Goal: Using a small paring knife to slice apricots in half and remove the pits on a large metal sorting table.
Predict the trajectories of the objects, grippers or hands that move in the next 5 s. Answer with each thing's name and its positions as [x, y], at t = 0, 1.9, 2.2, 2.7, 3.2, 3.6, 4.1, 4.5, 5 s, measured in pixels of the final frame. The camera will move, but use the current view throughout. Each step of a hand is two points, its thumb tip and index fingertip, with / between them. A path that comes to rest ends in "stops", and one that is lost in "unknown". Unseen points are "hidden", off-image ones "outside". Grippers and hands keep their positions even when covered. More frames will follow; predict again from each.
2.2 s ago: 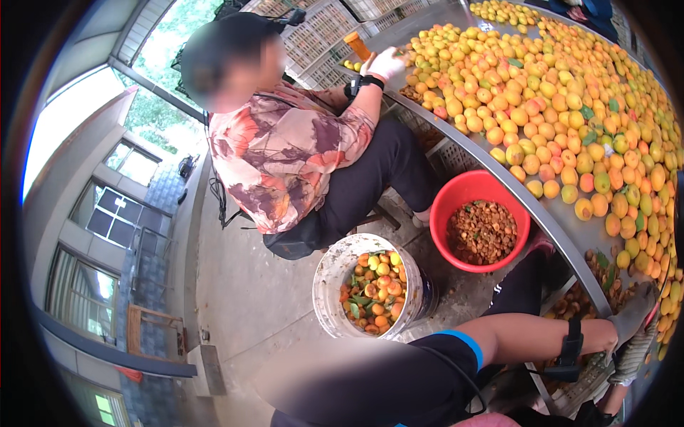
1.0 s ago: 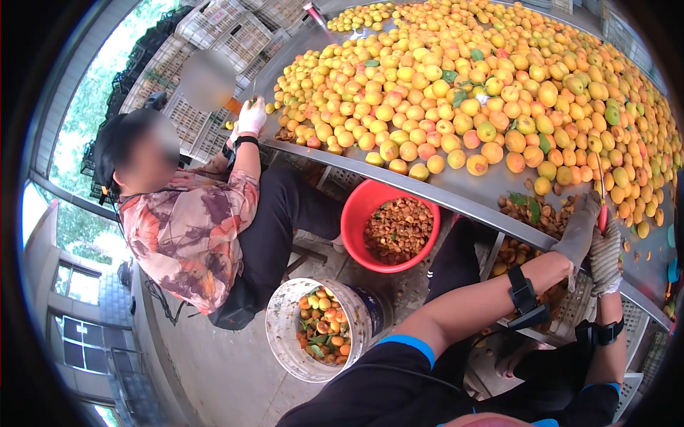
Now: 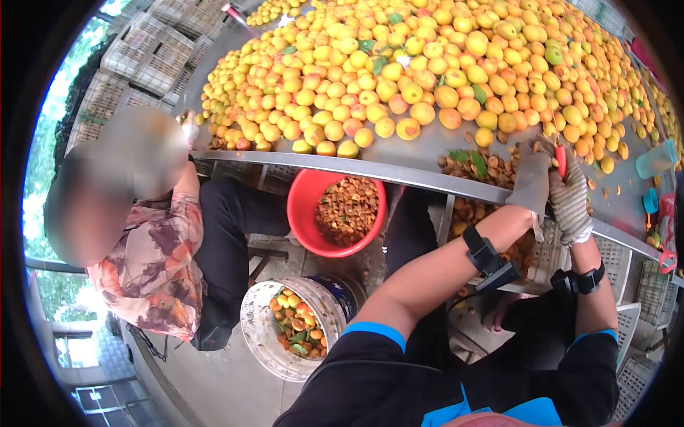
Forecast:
red-handled paring knife: [558, 147] [526, 137] [552, 134] [595, 129] [589, 130] [569, 130] [551, 130] [559, 132] [532, 135]
orange apricot: [545, 149] [520, 149] [526, 144] [542, 190] hidden hidden hidden hidden hidden
red-blushed apricot: hidden hidden hidden hidden hidden hidden [514, 134] [529, 148] [511, 139]
left hand: [534, 217]/[537, 214] [543, 171]/[531, 141] [535, 142]/[536, 135] [560, 189]/[565, 185] [536, 143]/[535, 133] [463, 127]/[450, 112] [531, 146]/[512, 124] [532, 131]/[536, 130] [500, 113]/[513, 125]
right hand: [553, 169]/[552, 148] [525, 161]/[536, 160] [536, 159]/[540, 146] [579, 138]/[577, 138] [576, 138]/[574, 141] [556, 143]/[553, 145] [542, 141]/[536, 147] [548, 137]/[542, 148] [541, 147]/[534, 154]

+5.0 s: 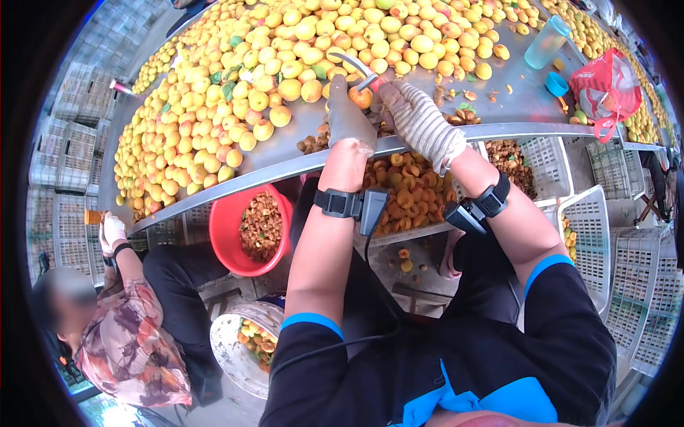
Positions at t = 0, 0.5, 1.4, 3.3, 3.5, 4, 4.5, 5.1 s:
red-handled paring knife: [369, 81] [383, 87] [361, 98] [364, 93] [367, 89] [370, 87] [362, 91] [386, 64]
red-blushed apricot: [360, 96] [353, 96] [340, 96] [356, 81] [339, 79] [340, 77] [351, 86] [337, 82]
left hand: [339, 78]/[358, 82] [367, 86]/[358, 85] [301, 82]/[320, 77] [331, 68]/[352, 76] [342, 60]/[348, 71] [344, 62]/[356, 75] [333, 63]/[356, 71] [320, 67]/[340, 75]
right hand: [380, 87]/[382, 97] [392, 112]/[397, 97] [369, 118]/[372, 112] [370, 108]/[385, 108] [368, 97]/[374, 100] [373, 98]/[390, 100] [360, 100]/[375, 98] [364, 98]/[377, 93]

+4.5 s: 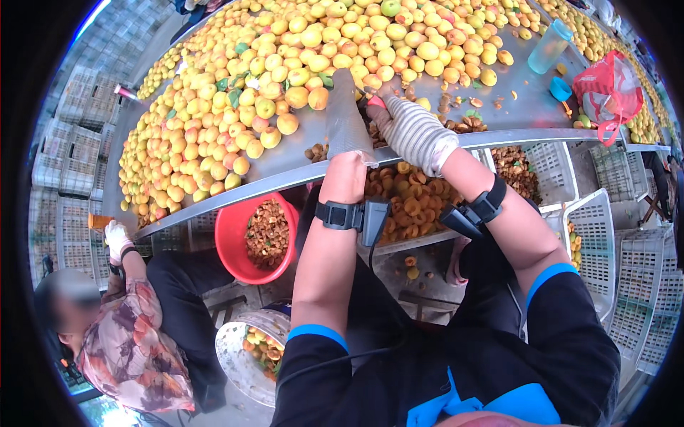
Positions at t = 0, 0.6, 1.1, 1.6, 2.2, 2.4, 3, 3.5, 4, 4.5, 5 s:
red-handled paring knife: [370, 98] [394, 72] [386, 64] [394, 62] [403, 70] [400, 69] [408, 68] [447, 43] [468, 52] [431, 63] [416, 59]
red-blushed apricot: [358, 94] [344, 89] [376, 97] [372, 86] hidden hidden hidden hidden [428, 210] hidden hidden
yellow apricot: hidden hidden [338, 117] [338, 117] [338, 117] [338, 117] [338, 117] [338, 117] [338, 117] [338, 117] [360, 107]
left hand: [340, 70]/[363, 78] [327, 74]/[347, 82] [363, 79]/[387, 78] [344, 77]/[372, 80] [363, 72]/[383, 82] [379, 75]/[402, 83] [386, 75]/[403, 84] [384, 70]/[408, 80] [462, 202]/[474, 204] [466, 200]/[471, 192] [361, 103]/[344, 102]
right hand: [369, 107]/[382, 105] [373, 105]/[384, 100] [381, 92]/[379, 89] [386, 97]/[383, 87] [390, 94]/[394, 81] [401, 91]/[401, 76] [408, 92]/[407, 73] [428, 63]/[430, 69] [453, 64]/[449, 68] [429, 77]/[436, 72] [409, 78]/[412, 74]

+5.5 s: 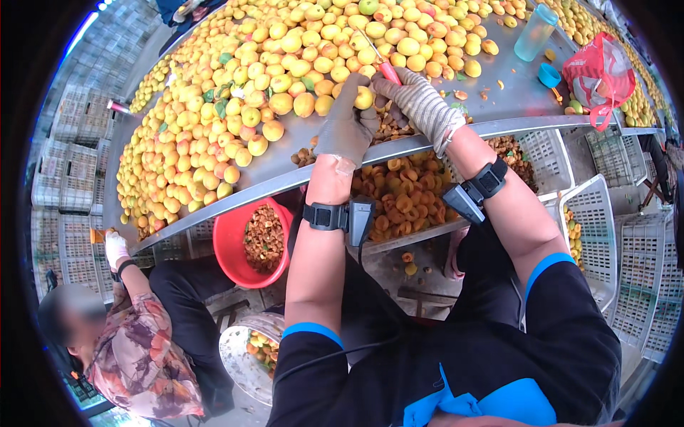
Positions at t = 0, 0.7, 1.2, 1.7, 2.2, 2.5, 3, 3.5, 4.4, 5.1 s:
red-handled paring knife: [382, 62] [360, 89] [357, 94] [359, 104] [362, 112] [378, 92] [374, 92] [370, 92] [362, 99] [388, 67]
yellow apricot: [363, 98] [355, 103] [346, 104] [340, 96] [339, 100] [350, 96] [368, 89] [363, 89] [355, 88] [352, 92]
left hand: [347, 78]/[362, 84] [328, 82]/[349, 81] [316, 89]/[347, 90] [311, 85]/[348, 76] [305, 93]/[342, 85] [354, 70]/[365, 78] [346, 72]/[359, 80] [348, 75]/[356, 81] [337, 77]/[354, 84] [338, 79]/[356, 80]
right hand: [372, 81]/[374, 87] [363, 103]/[368, 107] [367, 93]/[370, 118] [367, 110]/[367, 120] [366, 123]/[379, 130] [379, 100]/[395, 109] [374, 102]/[390, 110] [373, 102]/[383, 107] [364, 109]/[378, 112] [366, 109]/[378, 98]

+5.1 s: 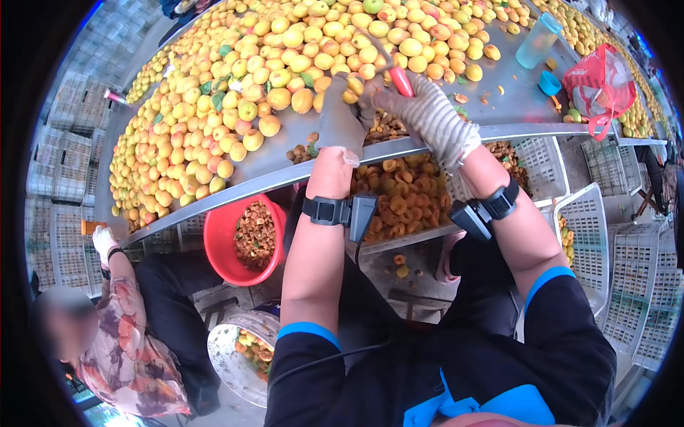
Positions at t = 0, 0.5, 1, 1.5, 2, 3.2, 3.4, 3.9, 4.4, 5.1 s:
red-handled paring knife: [391, 66] [364, 74] [420, 44] [413, 46] [429, 48] [403, 39] [389, 47] [418, 56] [404, 61] [373, 83]
yellow apricot: [353, 90] [354, 87] [363, 95] [373, 98] [381, 101] [359, 95] [357, 95] [398, 151] hidden hidden
yellow apricot: [320, 102] [320, 102] [320, 102] [320, 102] [320, 102] [320, 102] [320, 102] [320, 102] [332, 96] [352, 86]
left hand: [339, 76]/[357, 78] [340, 80]/[365, 78] [350, 76]/[374, 83] [361, 72]/[378, 84] [362, 75]/[378, 82] [339, 89]/[358, 92] [337, 75]/[360, 84] [411, 139]/[413, 139] [345, 88]/[330, 90] [337, 79]/[367, 78]
right hand: [367, 106]/[379, 96] [362, 91]/[374, 84] [402, 29]/[401, 43] [378, 35]/[381, 63] [411, 25]/[418, 51] [349, 44]/[365, 55] [355, 67]/[368, 61] [410, 78]/[420, 71] [396, 76]/[402, 72] [373, 94]/[373, 103]

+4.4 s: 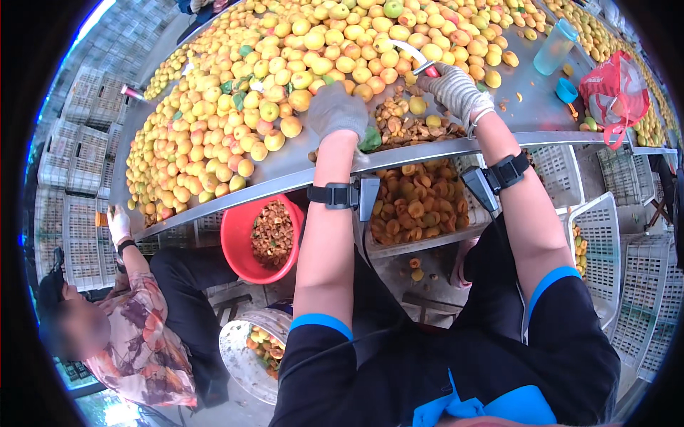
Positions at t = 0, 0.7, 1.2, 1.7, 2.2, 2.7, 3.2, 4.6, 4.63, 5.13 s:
red-handled paring knife: [424, 66] [395, 88] [395, 91] [395, 96] [385, 109] [379, 121] [383, 107] [374, 102] [374, 102] [395, 71]
yellow apricot: [356, 100] [375, 91] [381, 102] [381, 104] [367, 102] [357, 104] [362, 89] hidden hidden [391, 94]
left hand: [366, 91]/[351, 93] [359, 82]/[389, 83] [361, 83]/[382, 86] [360, 88]/[377, 89] [352, 90]/[374, 86] [353, 86]/[378, 81] [346, 74]/[365, 81] [351, 76]/[367, 80] [350, 77]/[367, 82] [371, 73]/[383, 79]
right hand: [416, 81]/[423, 77] [395, 99]/[395, 108] [399, 102]/[412, 103] [393, 109]/[399, 125] [389, 115]/[398, 119] [386, 125]/[399, 135] [388, 116]/[405, 120] [371, 106]/[380, 127] [373, 106]/[381, 130] [382, 103]/[391, 82]

